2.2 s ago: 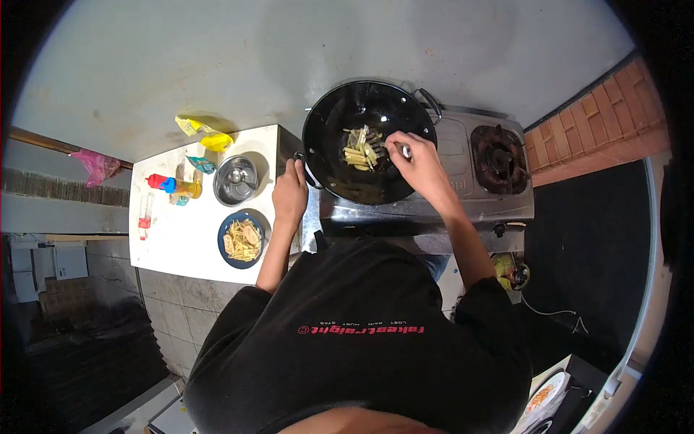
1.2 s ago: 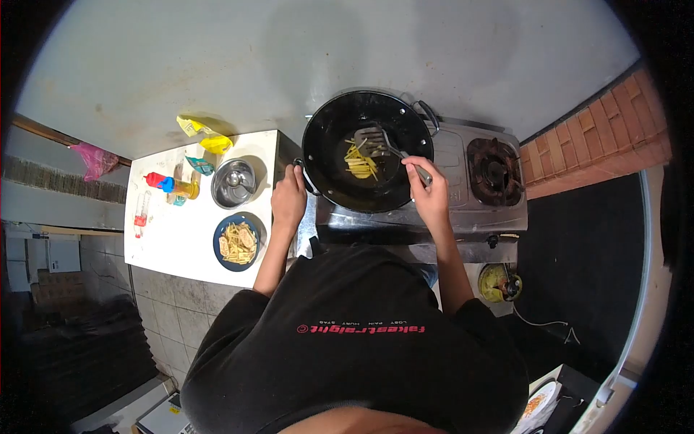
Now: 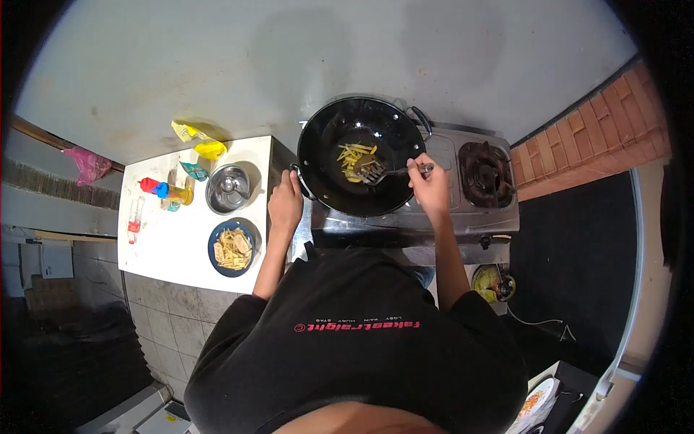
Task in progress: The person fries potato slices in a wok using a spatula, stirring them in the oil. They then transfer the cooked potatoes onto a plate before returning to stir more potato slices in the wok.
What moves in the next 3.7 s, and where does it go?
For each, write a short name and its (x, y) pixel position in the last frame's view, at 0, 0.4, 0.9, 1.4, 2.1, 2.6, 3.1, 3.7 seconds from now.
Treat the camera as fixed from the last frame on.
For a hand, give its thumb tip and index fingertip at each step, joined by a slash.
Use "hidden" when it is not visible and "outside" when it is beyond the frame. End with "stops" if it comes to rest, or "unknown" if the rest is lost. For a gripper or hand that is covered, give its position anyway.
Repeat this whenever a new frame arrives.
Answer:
slotted metal spatula with grey handle: (393, 171) (396, 164) (402, 154) (380, 177) (402, 153) (404, 146) (405, 152) (439, 150)
black stove knob: hidden hidden hidden hidden (336, 241) (336, 241) (336, 241) (365, 245)
left hand: (296, 174)/(292, 178) (295, 174)/(292, 178) (295, 173)/(292, 177) (294, 173)/(292, 177) (296, 174)/(292, 178) (296, 175)/(292, 184) (321, 224)/(314, 230) (365, 248)/(354, 250)
right hand: (409, 162)/(415, 174) (406, 170)/(410, 174) (415, 168)/(414, 167) (397, 175)/(396, 179) (418, 169)/(416, 186) (408, 157)/(412, 168) (415, 163)/(416, 175) (459, 160)/(453, 170)

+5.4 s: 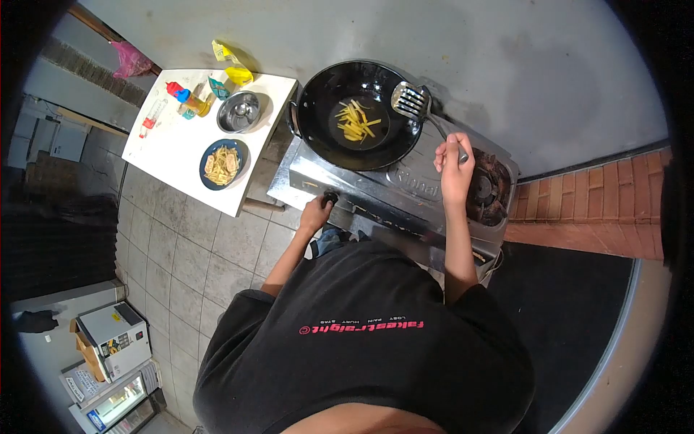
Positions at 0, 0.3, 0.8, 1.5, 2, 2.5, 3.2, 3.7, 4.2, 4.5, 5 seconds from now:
slotted metal spatula with grey handle: hidden (433, 119) (426, 124) (394, 178) (396, 185) (399, 185) (393, 181) (392, 183) (396, 185) (398, 186) (423, 146)
black stove knob: (330, 197) (329, 198) (330, 198) (321, 198) (319, 198) (317, 198) (315, 198) (315, 198) (312, 197) (317, 192) (317, 192)
left hand: (333, 202)/(327, 200) (332, 203)/(326, 199) (332, 203)/(325, 199) (322, 202)/(318, 205) (323, 202)/(319, 204) (323, 202)/(319, 204) (324, 202)/(320, 203) (327, 202)/(322, 205) (326, 202)/(321, 205) (328, 203)/(320, 209) (277, 189)/(281, 195)

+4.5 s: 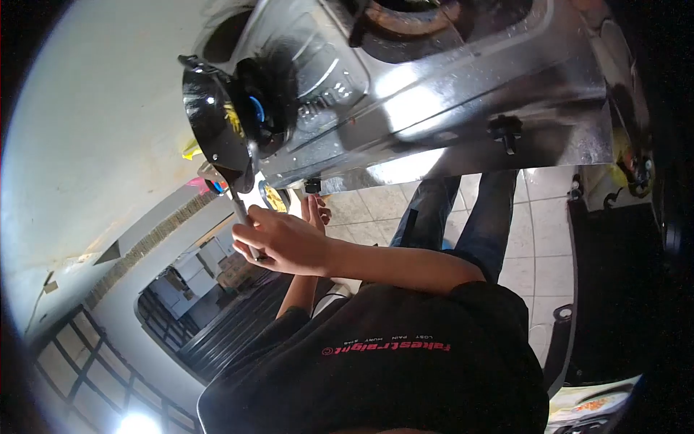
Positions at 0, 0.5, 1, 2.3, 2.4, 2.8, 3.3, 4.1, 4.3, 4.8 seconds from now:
slotted metal spatula with grey handle: (239, 206) (162, 209) (164, 173) (179, 217) (182, 222) (186, 201) (179, 202) (157, 169) (169, 174) (167, 179)
bunch of yellow potato strips: (232, 119) (232, 119) (232, 119) (196, 178) (194, 180) (197, 169) (188, 178) (183, 185) stops
left hand: (310, 196)/(318, 199) (262, 230)/(272, 227) (246, 224)/(255, 220) (204, 195)/(207, 191) (206, 192)/(209, 189) (208, 190)/(212, 187) (212, 185)/(221, 185) (202, 198)/(207, 190) stops
right hand: (242, 251)/(242, 236) (152, 210)/(174, 204) (136, 169)/(155, 159) (198, 235)/(196, 234) (201, 242)/(198, 239) (198, 216)/(199, 213) (188, 214)/(189, 209) (167, 183)/(166, 174) (181, 190)/(181, 182) (178, 190)/(175, 186)

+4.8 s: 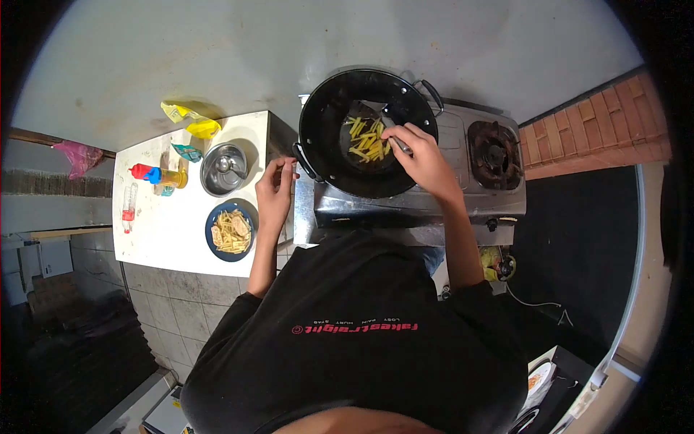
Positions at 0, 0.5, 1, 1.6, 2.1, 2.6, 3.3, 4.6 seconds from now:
slotted metal spatula with grey handle: (385, 122) (379, 110) (386, 103) (399, 106) (405, 115) (407, 108) (399, 127) (363, 179)
left hand: (291, 163)/(295, 161) (290, 163)/(295, 161) (290, 164)/(296, 162) (291, 165)/(297, 161) (296, 169)/(298, 159) (298, 169)/(298, 159) stops
right hand: (395, 144)/(390, 136) (384, 123)/(382, 117) (389, 100)/(387, 93) (407, 104)/(408, 104) (414, 99)/(418, 106) (411, 101)/(417, 102) (412, 102)/(415, 112) (367, 218)/(364, 206)

